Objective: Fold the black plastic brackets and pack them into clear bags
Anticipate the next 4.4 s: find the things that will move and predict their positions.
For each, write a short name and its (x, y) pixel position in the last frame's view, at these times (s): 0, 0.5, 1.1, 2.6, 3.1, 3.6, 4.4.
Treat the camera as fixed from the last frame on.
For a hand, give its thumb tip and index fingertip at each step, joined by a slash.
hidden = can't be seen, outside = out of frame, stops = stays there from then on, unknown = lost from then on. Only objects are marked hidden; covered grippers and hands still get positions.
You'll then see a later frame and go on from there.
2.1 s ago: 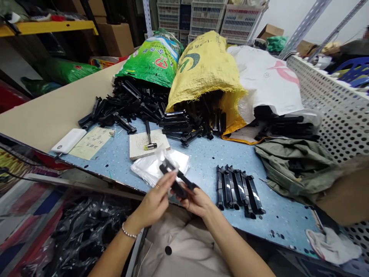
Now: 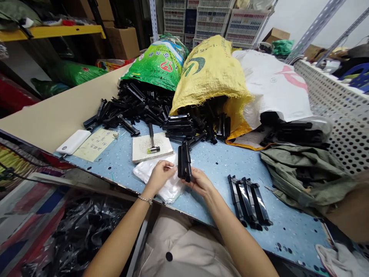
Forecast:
black plastic bracket: (239, 200) (239, 200) (239, 200) (239, 201) (230, 193) (204, 167) (195, 163)
left hand: (172, 168)/(171, 168) (176, 167)/(176, 167) (177, 168)/(171, 166) (94, 238)/(106, 233) (176, 182)/(173, 185) (181, 167)/(177, 171) (177, 169)/(173, 171)
right hand: (186, 170)/(185, 170) (189, 172)/(184, 171) (185, 170)/(183, 168) (241, 196)/(241, 194) (238, 205)/(236, 188) (200, 180)/(195, 175) (191, 172)/(186, 169)

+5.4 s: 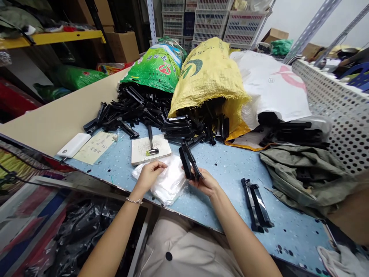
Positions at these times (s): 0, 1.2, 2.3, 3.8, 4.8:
black plastic bracket: (190, 162) (184, 183) hidden hidden hidden
black plastic bracket: (257, 205) (257, 205) (254, 204) (178, 166) (169, 177)
clear plastic bag: (165, 178) (174, 173) hidden hidden hidden
clear plastic bag: hidden hidden hidden (168, 180) (176, 177)
left hand: (166, 170)/(165, 168) (166, 173)/(172, 162) unknown
right hand: (190, 171)/(187, 169) (190, 192)/(189, 191) (261, 215)/(259, 209) (181, 174)/(179, 173) (178, 192)/(177, 186)

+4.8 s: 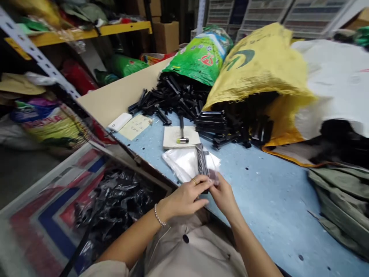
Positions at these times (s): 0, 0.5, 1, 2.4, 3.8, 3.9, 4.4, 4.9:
black plastic bracket: hidden hidden hidden (248, 171) (265, 176) (258, 172) (258, 190) (280, 196)
black plastic bracket: hidden hidden hidden hidden hidden hidden (261, 137) (255, 160)
left hand: (205, 201)/(218, 186) (133, 197)/(135, 193) (141, 185)/(141, 186) (241, 166)/(239, 170) (240, 169)/(251, 177) (245, 156)/(256, 169) (258, 197)/(244, 173) (242, 145)/(254, 150)
right hand: (204, 183)/(203, 177) (197, 191)/(194, 185) (221, 167)/(216, 162) (235, 195)/(231, 197) (262, 183)/(260, 195) (245, 190)/(245, 202) (256, 150)/(253, 148) (255, 176)/(241, 183)

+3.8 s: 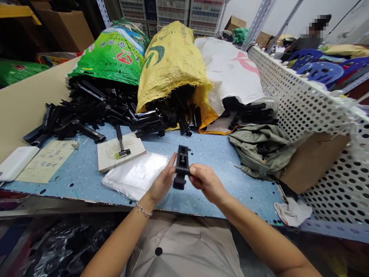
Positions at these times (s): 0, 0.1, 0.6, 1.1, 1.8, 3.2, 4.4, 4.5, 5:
black plastic bracket: (182, 167) (176, 165) (198, 172) (214, 173) stops
black plastic bracket: hidden hidden (188, 126) (184, 150) (174, 158) (202, 191) stops
black plastic bracket: hidden hidden hidden hidden hidden (184, 145) (171, 156) (169, 157) (164, 156)
left hand: (172, 165)/(188, 165) (171, 151)/(189, 156) (203, 175)/(190, 159) (172, 139)/(186, 139) (173, 144)/(179, 150) (178, 148)/(181, 144) (179, 155)/(175, 150) (176, 153)/(174, 149) (168, 150)/(168, 148)
right hand: (191, 169)/(194, 179) (183, 181)/(187, 191) (191, 137)/(190, 135) (191, 162)/(185, 173) (182, 182)/(184, 181) (195, 150)/(192, 155) (180, 174)/(182, 188) (178, 178)/(179, 181) (175, 172)/(177, 173)

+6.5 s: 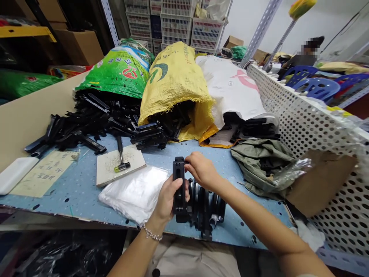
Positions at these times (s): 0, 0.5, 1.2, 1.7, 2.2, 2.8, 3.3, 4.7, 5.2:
black plastic bracket: (219, 208) (219, 208) (219, 208) (219, 208) (219, 208) (233, 199) (230, 191) stops
black plastic bracket: (206, 214) (206, 214) (206, 214) (206, 214) (206, 214) (221, 204) (218, 202) stops
black plastic bracket: (180, 189) (175, 191) (191, 202) (191, 215) stops
black plastic bracket: hidden hidden (152, 137) (161, 176) (163, 193) (178, 199) (169, 200) (154, 201) (105, 254)
clear plastic bag: hidden hidden hidden hidden hidden hidden (133, 196) (142, 193) (103, 247)
left hand: (183, 179)/(185, 175) (176, 178)/(178, 175) (189, 193)/(186, 179) (164, 167)/(168, 168) (167, 181)/(170, 181) (181, 189)/(181, 184) (163, 195)/(158, 183) (134, 194)/(144, 177) outside/(118, 263)
right hand: (185, 164)/(184, 164) (179, 217)/(180, 210) (162, 140)/(159, 138) (177, 189)/(173, 177) (176, 198)/(177, 196) (221, 196)/(221, 180) (176, 224)/(175, 203) (167, 203)/(158, 212) (167, 227)/(152, 219)

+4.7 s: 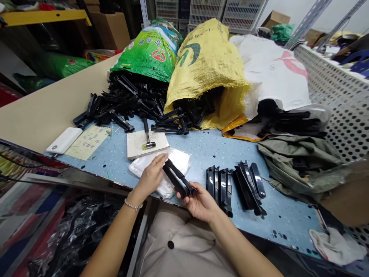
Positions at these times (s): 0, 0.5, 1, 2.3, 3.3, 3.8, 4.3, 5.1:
black plastic bracket: (225, 190) (225, 190) (225, 190) (225, 190) (225, 190) (211, 186) (209, 180) (184, 163)
black plastic bracket: (212, 183) (212, 183) (201, 180) (191, 181) (104, 239) hidden hidden hidden
black plastic bracket: (178, 178) (139, 211) hidden hidden hidden hidden hidden hidden
clear plastic bag: (170, 168) (140, 205) hidden hidden hidden hidden hidden hidden
clear plastic bag: hidden (160, 171) (160, 171) (164, 172) (119, 228) hidden hidden hidden
left hand: (161, 170)/(170, 156) (138, 235)/(149, 221) (119, 213)/(121, 217) (160, 167)/(168, 166) (109, 234)/(118, 225) (132, 218)/(129, 224) (177, 172)/(171, 176) (171, 169)/(162, 171)
right hand: (190, 182)/(181, 189) (192, 202)/(178, 192) (213, 177)/(206, 173) (194, 195)/(194, 194) (217, 192)/(203, 181) (220, 187)/(215, 184) (212, 188)/(208, 186) (183, 171)/(181, 171)

